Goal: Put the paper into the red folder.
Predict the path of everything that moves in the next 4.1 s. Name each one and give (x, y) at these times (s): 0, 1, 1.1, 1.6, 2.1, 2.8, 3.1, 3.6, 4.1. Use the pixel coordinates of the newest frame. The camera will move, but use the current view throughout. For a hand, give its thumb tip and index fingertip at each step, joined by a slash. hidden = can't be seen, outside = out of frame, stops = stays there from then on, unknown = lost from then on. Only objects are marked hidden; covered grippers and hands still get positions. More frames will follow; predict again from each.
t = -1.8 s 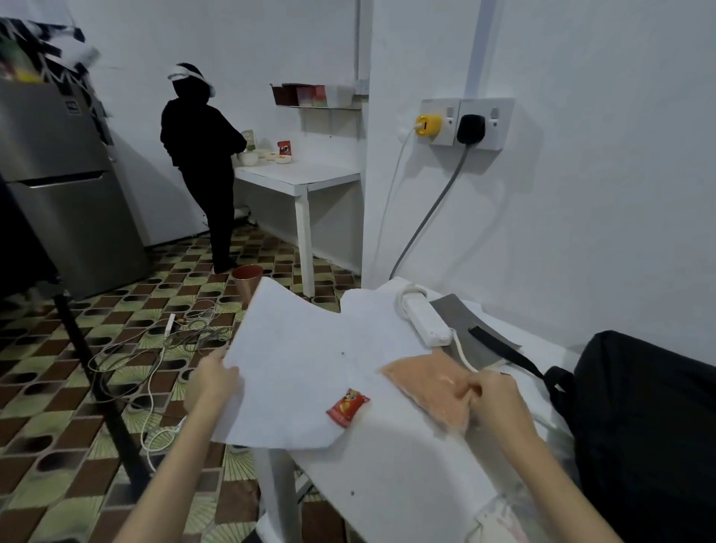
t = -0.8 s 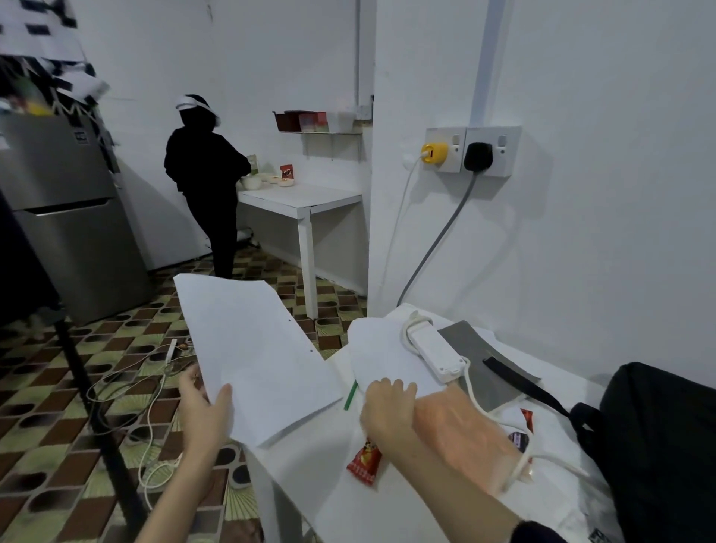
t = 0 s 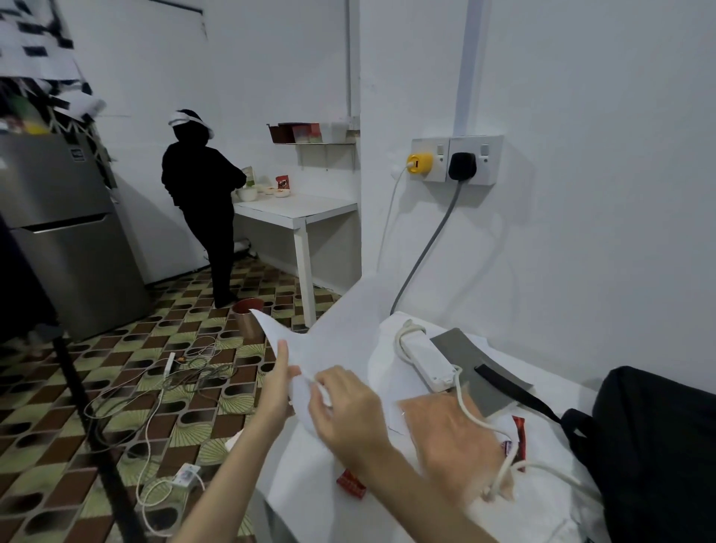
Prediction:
white paper sheets: (280, 334) (298, 334) (306, 336) (353, 371) outside hidden hidden hidden hidden
white paper sheet: (352, 341) (327, 348) (336, 352) (363, 377) outside hidden hidden hidden hidden
left hand: (294, 333)/(314, 366) (245, 365)/(248, 355) (254, 366)/(254, 357) (300, 392)/(299, 382) (693, 449)/(685, 451) unknown
right hand: (315, 387)/(315, 387) (355, 369)/(363, 337) (367, 364)/(374, 342) (407, 409)/(412, 402) outside unknown

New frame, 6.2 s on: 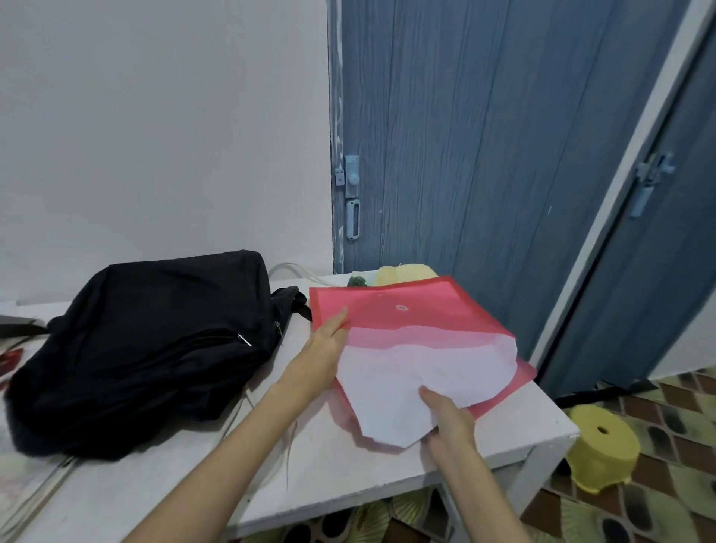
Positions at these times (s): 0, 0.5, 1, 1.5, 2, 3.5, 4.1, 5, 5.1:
white paper sheets: (425, 378) (429, 383) (413, 375) (406, 357) hidden hidden hidden hidden hidden
white paper sheet: (425, 378) (429, 383) (413, 375) (406, 357) hidden hidden hidden hidden hidden
red plastic folder: (408, 322) (412, 329) (416, 336) (400, 329) (380, 320) hidden hidden hidden hidden
right hand: (412, 393)/(419, 393) (397, 396)/(409, 404) (405, 374)/(401, 367) (387, 359)/(381, 347) (379, 330)/(376, 341) (21, 302)/(29, 305) outside outside outside

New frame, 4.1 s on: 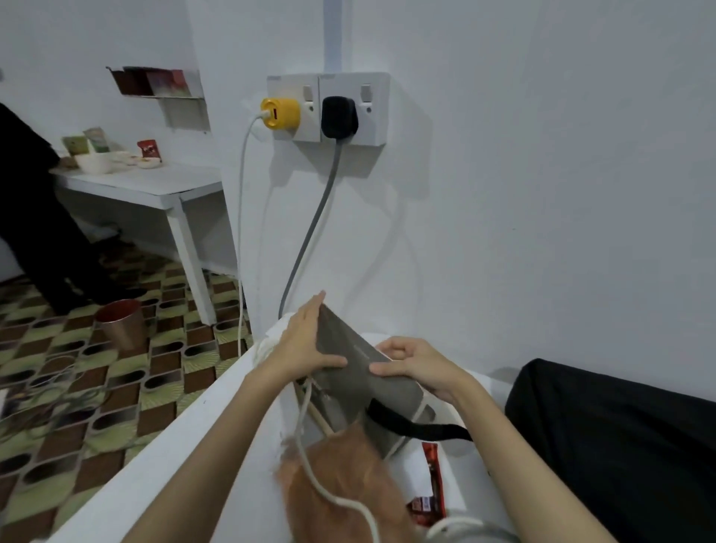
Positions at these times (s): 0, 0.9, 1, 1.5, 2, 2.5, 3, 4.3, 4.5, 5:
white paper sheet: (375, 340) (325, 342) (321, 343) (357, 329) (474, 320) outside hidden hidden hidden hidden
gray notebook: (358, 381) (341, 409) (341, 413) (335, 400) (355, 403) (383, 417) stops
white power strip: (268, 353) hidden hidden hidden (255, 369) hidden hidden hidden hidden hidden
left hand: (347, 359)/(323, 296) (266, 355)/(272, 355) (267, 356)/(269, 355) (266, 359)/(268, 357) (301, 327)/(319, 330) (391, 360)/(389, 335) outside outside outside outside
right hand: (368, 363)/(370, 359) (379, 371)/(396, 366) (377, 374)/(396, 365) (375, 354)/(382, 351) (512, 277)/(527, 277) outside unknown

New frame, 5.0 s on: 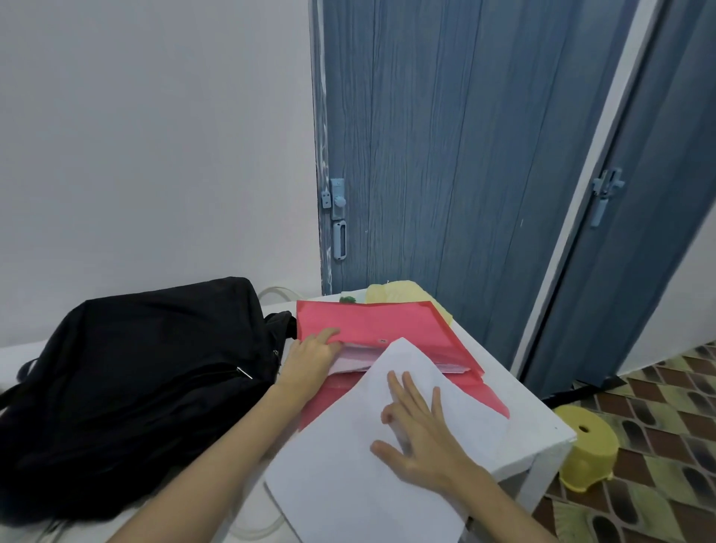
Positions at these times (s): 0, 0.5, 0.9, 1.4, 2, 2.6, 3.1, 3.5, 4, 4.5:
white paper sheet: (380, 457) (373, 466) (382, 482) (386, 494) (383, 506) (398, 438) (402, 400) (401, 386) (380, 359) hidden
red plastic folder: (383, 339) (383, 340) (380, 345) (378, 338) (379, 350) (368, 347) (375, 352) (379, 344) (371, 342) (368, 344)
left hand: (322, 357)/(339, 344) (326, 349)/(337, 347) (311, 384)/(316, 389) (321, 394)/(322, 349) (328, 409)/(338, 366) (314, 379)/(335, 359) (319, 377)/(338, 366) (322, 379)/(343, 364) (288, 367)/(326, 337) (337, 352)/(335, 394)
right hand: (369, 439)/(382, 423) (363, 436)/(380, 373) (363, 466)/(385, 389) (369, 470)/(381, 400) (364, 462)/(377, 387) (393, 381)/(409, 353) (346, 355)/(360, 354) (336, 379)/(350, 351) (344, 399)/(341, 373) (404, 359)/(396, 364)

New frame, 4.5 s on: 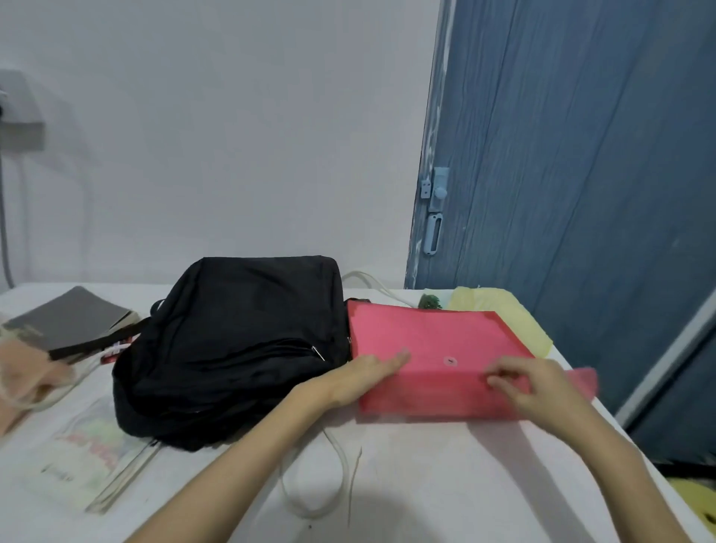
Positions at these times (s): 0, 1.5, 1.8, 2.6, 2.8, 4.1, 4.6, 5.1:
left hand: (413, 358)/(403, 398) (454, 371)/(448, 353) (465, 375)/(448, 356) (464, 378)/(460, 355) (458, 385)/(472, 384) (448, 358)/(434, 370) (455, 366)/(452, 355) (465, 398)/(466, 391)
right hand: (487, 382)/(478, 386) (442, 349)/(442, 350) (452, 352)/(459, 352) (480, 394)/(469, 389) (469, 403)/(459, 403) (459, 354)/(464, 351) (484, 385)/(470, 381) (476, 390)/(480, 391)

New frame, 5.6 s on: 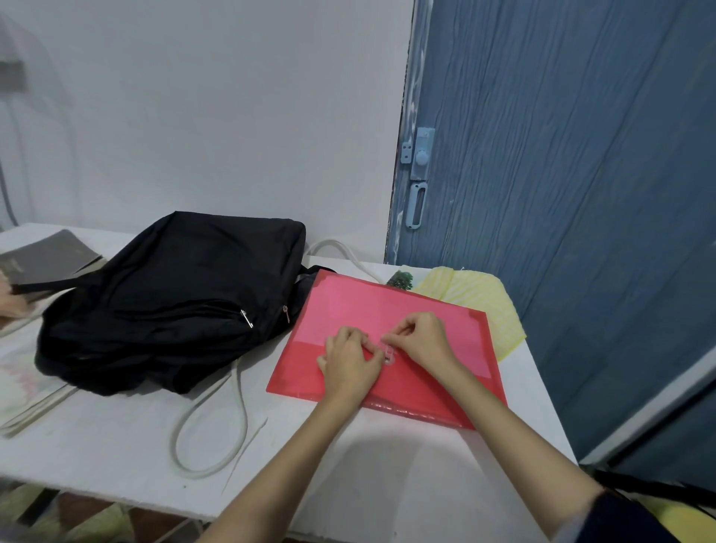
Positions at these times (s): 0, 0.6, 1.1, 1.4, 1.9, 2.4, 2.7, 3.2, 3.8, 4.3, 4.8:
red plastic folder: (390, 346) (392, 347) (392, 350) (391, 349) (391, 349) (392, 351) (392, 351) (394, 353) (415, 362) (435, 327) (334, 308)
left hand: (379, 345)/(374, 350) (384, 339)/(374, 339) (373, 354)/(402, 355) (361, 357)/(383, 356) (380, 346)/(379, 316) (379, 349)/(386, 340) (377, 345)/(383, 340) (381, 353)/(397, 358) (304, 344)/(307, 325) (321, 302)/(278, 294) (260, 242)/(274, 246)
right hand: (382, 338)/(391, 339) (406, 349)/(411, 354) (416, 355)/(417, 355) (437, 347)/(444, 345) (421, 331)/(416, 317) (400, 331)/(403, 329) (426, 353)/(414, 345) (416, 353)/(416, 356) (412, 312)/(435, 300) (474, 263)/(485, 255) (385, 264)/(394, 254)

